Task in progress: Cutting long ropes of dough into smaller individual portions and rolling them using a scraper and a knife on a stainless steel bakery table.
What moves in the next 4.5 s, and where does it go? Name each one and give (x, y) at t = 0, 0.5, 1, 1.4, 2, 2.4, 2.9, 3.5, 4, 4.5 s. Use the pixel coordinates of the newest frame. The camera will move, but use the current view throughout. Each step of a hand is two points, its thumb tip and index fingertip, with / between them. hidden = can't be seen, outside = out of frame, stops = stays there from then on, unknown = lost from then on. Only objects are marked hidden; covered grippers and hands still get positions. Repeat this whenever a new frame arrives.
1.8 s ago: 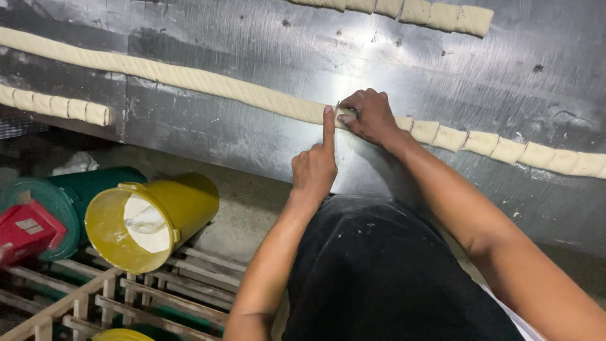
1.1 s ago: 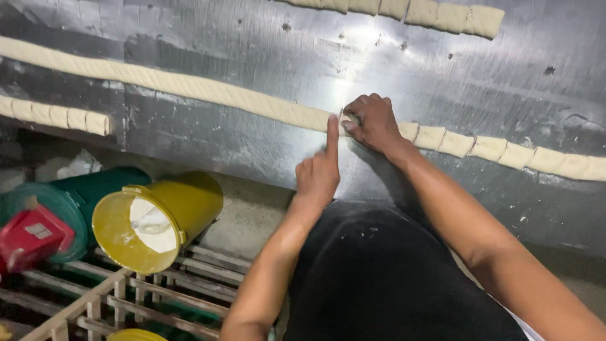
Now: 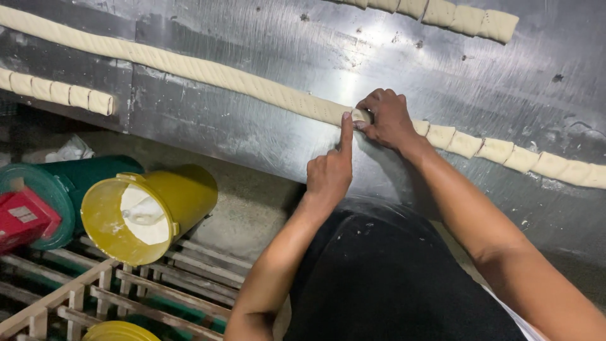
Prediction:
white plastic dough scraper: (352, 135) (336, 165) (327, 123) (327, 123) (331, 120) (334, 115) (299, 152) (301, 119) (302, 107) (308, 113)
left hand: (340, 159)/(341, 116) (324, 196)/(326, 148) (317, 154)/(315, 106) (315, 149)/(314, 103) (319, 142)/(322, 98) (320, 141)/(324, 96) (291, 179)/(285, 136) (292, 147)/(288, 101) (292, 132)/(291, 87) (296, 137)/(298, 93)
right hand: (356, 126)/(360, 109) (355, 123)/(361, 109) (357, 98)/(359, 88) (336, 111)/(339, 101) (336, 113)/(339, 104) (338, 113)/(340, 104) (334, 105)/(337, 98) (315, 104)/(314, 96) stops

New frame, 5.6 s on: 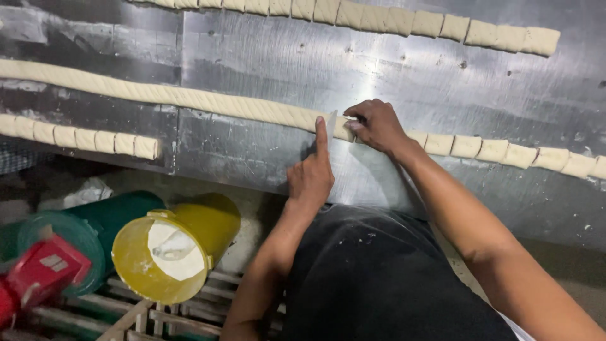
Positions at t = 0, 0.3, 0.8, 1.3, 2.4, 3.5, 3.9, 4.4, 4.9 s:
white plastic dough scraper: (330, 134) (337, 134) (335, 131) (338, 137) (306, 133) (308, 133) (305, 156) (274, 155) (284, 124)
left hand: (326, 158)/(315, 119) (327, 160)/(327, 115) (326, 154)/(325, 110) (326, 166)/(329, 122) (298, 159)/(294, 112) (300, 155)/(298, 109) (294, 184)/(294, 139) (274, 172)/(252, 137) (277, 150)/(271, 101)
right hand: (349, 125)/(348, 114) (343, 123)/(344, 115) (341, 120)/(342, 114) (343, 122)/(344, 116) (327, 104)/(325, 97) (319, 112)/(319, 107) (318, 113)/(321, 107) (323, 134)/(319, 109) (297, 114)/(299, 106)

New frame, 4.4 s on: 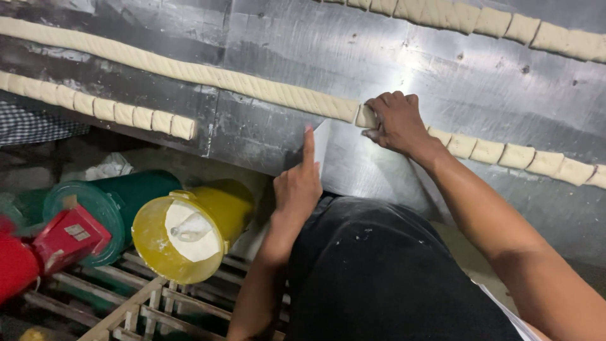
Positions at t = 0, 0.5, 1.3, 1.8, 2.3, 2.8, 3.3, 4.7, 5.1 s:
white plastic dough scraper: (321, 148) (334, 117) (335, 107) (313, 174) (286, 150) (305, 107) (307, 110) (280, 116) (283, 99)
left hand: (319, 165)/(303, 127) (322, 144)/(325, 93) (321, 131)/(326, 84) (310, 189)/(299, 150) (288, 163)/(259, 136) (301, 131)/(288, 92) (299, 133)/(296, 88) (281, 140)/(266, 99) (277, 130)/(269, 81)
right hand: (368, 131)/(367, 105) (344, 108)/(346, 100) (341, 107)/(343, 98) (347, 107)/(346, 92) (339, 121)/(341, 99) (321, 102)/(323, 92) (316, 102)/(319, 92) (319, 83)/(318, 77) (296, 91)/(297, 85)

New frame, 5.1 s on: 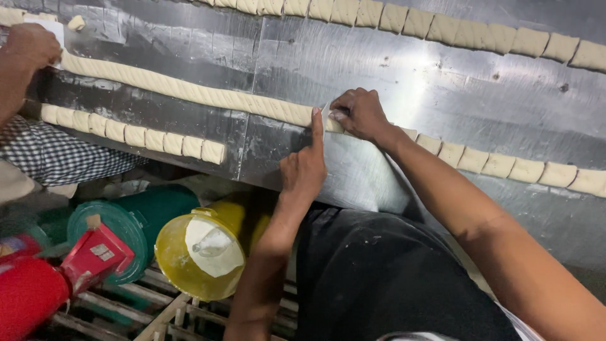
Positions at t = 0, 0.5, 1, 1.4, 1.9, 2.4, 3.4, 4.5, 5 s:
white plastic dough scraper: (324, 127) (331, 120) (321, 137) (291, 150) (296, 126) (297, 124) (301, 193) (383, 252) (435, 273)
left hand: (316, 156)/(312, 111) (320, 145)/(317, 101) (311, 164)/(310, 118) (290, 175)/(280, 135) (291, 152)/(282, 107) (290, 144)/(287, 99) (302, 202)/(269, 173) (379, 256)/(353, 227) (430, 276)/(425, 240)
right hand: (333, 116)/(333, 110) (334, 119)/(332, 109) (333, 117)/(333, 110) (329, 113)/(327, 103) (307, 114)/(308, 106) (308, 114)/(309, 107) (391, 158)/(392, 140) (466, 241)/(465, 223) (513, 322)/(522, 308)

